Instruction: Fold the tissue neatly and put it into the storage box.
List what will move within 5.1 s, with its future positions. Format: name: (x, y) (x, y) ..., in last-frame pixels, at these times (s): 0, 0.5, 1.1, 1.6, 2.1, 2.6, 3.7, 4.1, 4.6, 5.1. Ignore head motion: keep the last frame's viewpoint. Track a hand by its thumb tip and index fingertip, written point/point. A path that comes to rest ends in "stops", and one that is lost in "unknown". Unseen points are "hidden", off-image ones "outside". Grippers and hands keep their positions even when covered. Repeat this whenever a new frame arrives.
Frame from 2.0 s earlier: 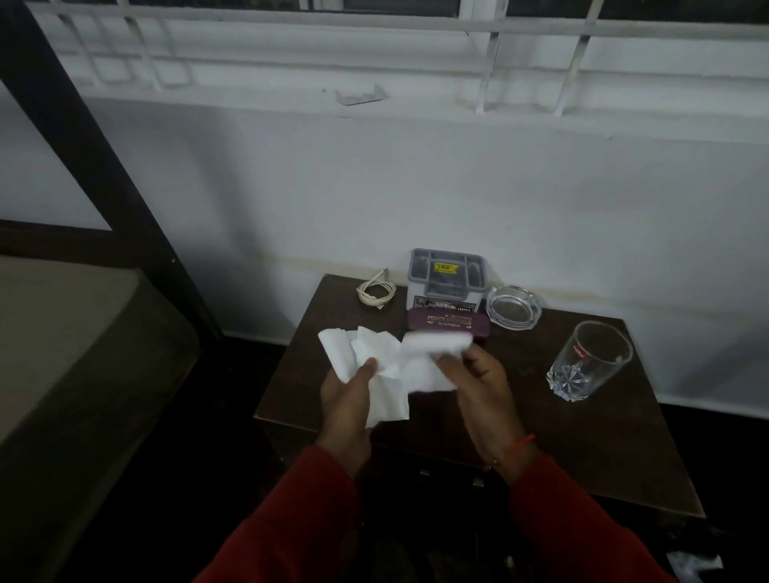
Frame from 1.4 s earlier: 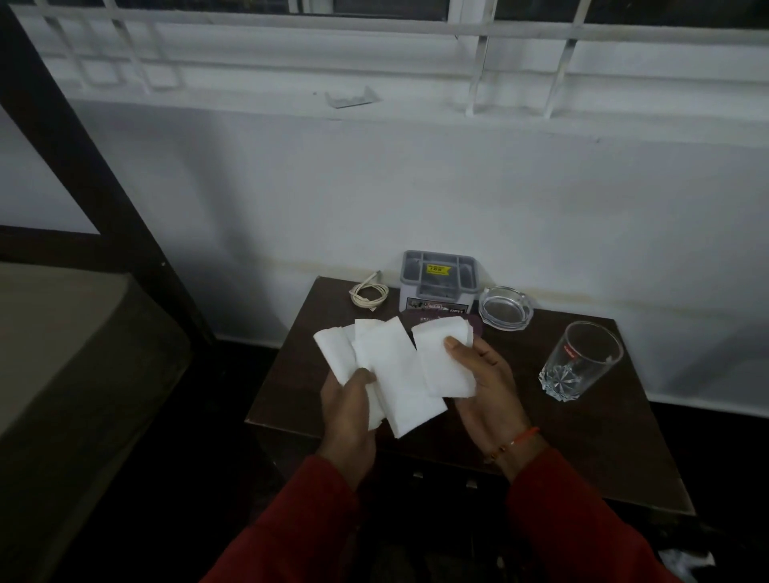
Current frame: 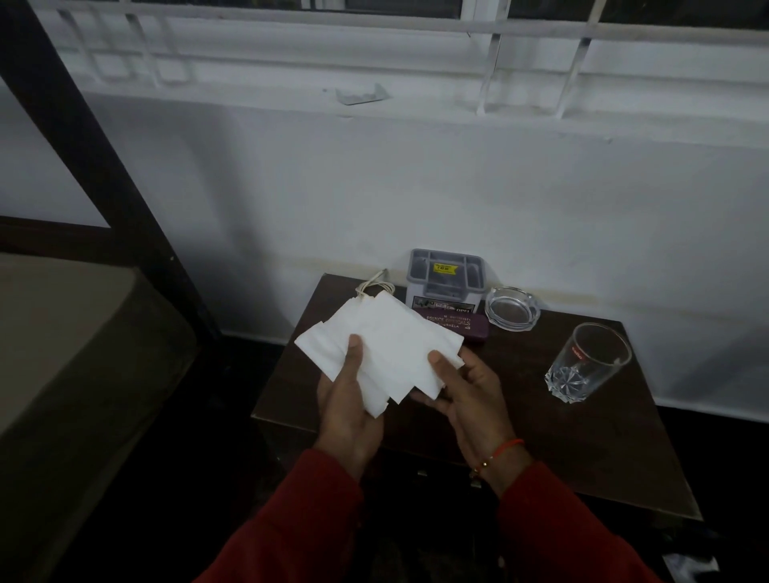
folded white tissue: (415, 341) (425, 329) (414, 348) (428, 332) (499, 259) (491, 257) (487, 262) stops
folded white tissue: (364, 361) (395, 375) (387, 380) (390, 368) (404, 365) (414, 372) (438, 359) (427, 362) (441, 350) (456, 350)
folded white tissue: (323, 347) (342, 345) (340, 345) (335, 343) (353, 343) (364, 345) (389, 345) (390, 340) (410, 378) (403, 365)
left hand: (364, 337)/(361, 332) (361, 347)/(357, 335) (380, 342)/(369, 336) (370, 337)/(363, 335) (386, 339)/(379, 339) (396, 344)/(391, 343) (415, 346)/(424, 342) (410, 362)/(424, 352) (414, 344)/(425, 344) (386, 342)/(400, 342)
right hand: (431, 357)/(428, 338) (453, 344)/(449, 329) (426, 353)/(429, 337) (452, 346)/(454, 329) (522, 253)/(527, 235) (480, 246)/(504, 229) (453, 354)/(445, 354) (436, 365)/(428, 361) (451, 349)/(442, 343) (467, 341)/(457, 333)

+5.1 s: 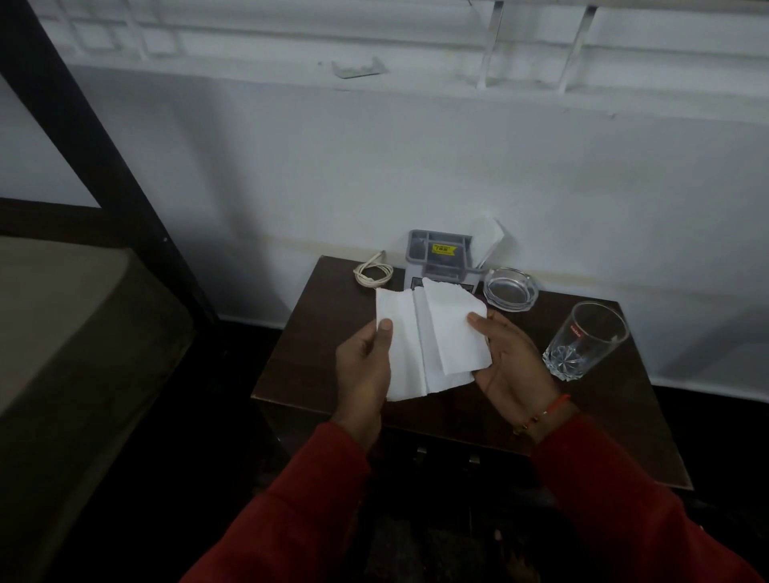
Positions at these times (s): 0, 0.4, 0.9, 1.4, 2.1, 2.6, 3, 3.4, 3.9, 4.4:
folded white tissue: (457, 328) (458, 329) (444, 326) (439, 337) (438, 340) (428, 346) (431, 318) (420, 337) (429, 313) (458, 210)
folded white tissue: (404, 344) (400, 343) (405, 349) (395, 341) (370, 332) (383, 332) (399, 346) (381, 327) (378, 318) (403, 327)
left hand: (387, 320)/(400, 321) (406, 332)/(390, 310) (418, 341)/(407, 320) (409, 320)/(408, 317) (368, 316)/(369, 311) (400, 327)/(400, 317) (377, 319)/(394, 316) (399, 320)/(403, 313) (363, 308)/(377, 300) (378, 308)/(386, 304)
right hand: (468, 319)/(457, 312) (467, 320)/(456, 309) (459, 318)/(436, 299) (446, 326)/(435, 320) (449, 337)/(444, 336) (435, 351)/(440, 325) (443, 328)/(451, 316) (422, 339)/(435, 324) (447, 319)/(451, 316) (481, 205)/(481, 193)

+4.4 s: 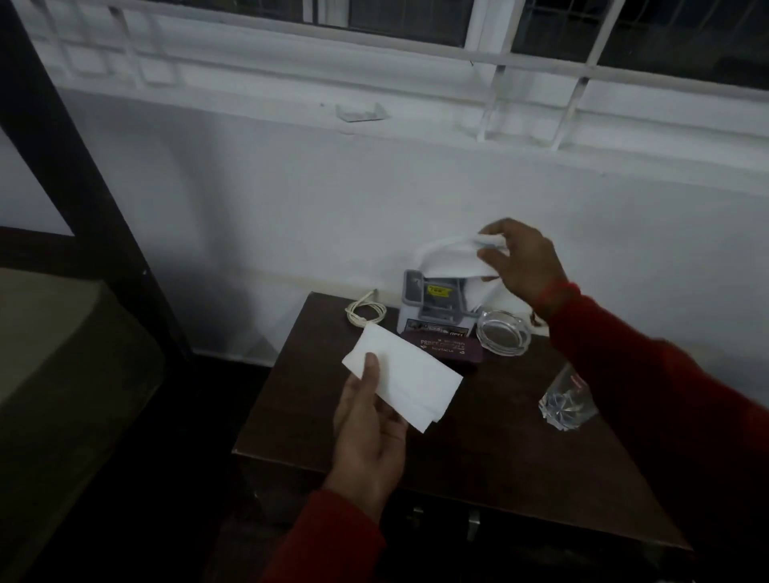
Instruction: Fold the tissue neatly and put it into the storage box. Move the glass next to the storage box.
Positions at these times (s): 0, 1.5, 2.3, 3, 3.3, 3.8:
folded white tissue: (460, 256) (442, 270) stops
folded white tissue: (404, 376) (383, 368) (434, 280) (409, 276) stops
clear drinking glass: (568, 400) (568, 400) (568, 400) (568, 400) (568, 400) (591, 393)
left hand: (381, 357)/(387, 351) (380, 356)/(372, 340) (383, 350)/(387, 349) (393, 353)/(391, 345) (429, 364)/(426, 339) (460, 393)/(468, 366)
right hand: (483, 253)/(482, 241) (406, 360)/(408, 349) (452, 261)/(445, 259) (468, 268)/(464, 257) (552, 370)/(552, 351) (567, 389)/(598, 357)

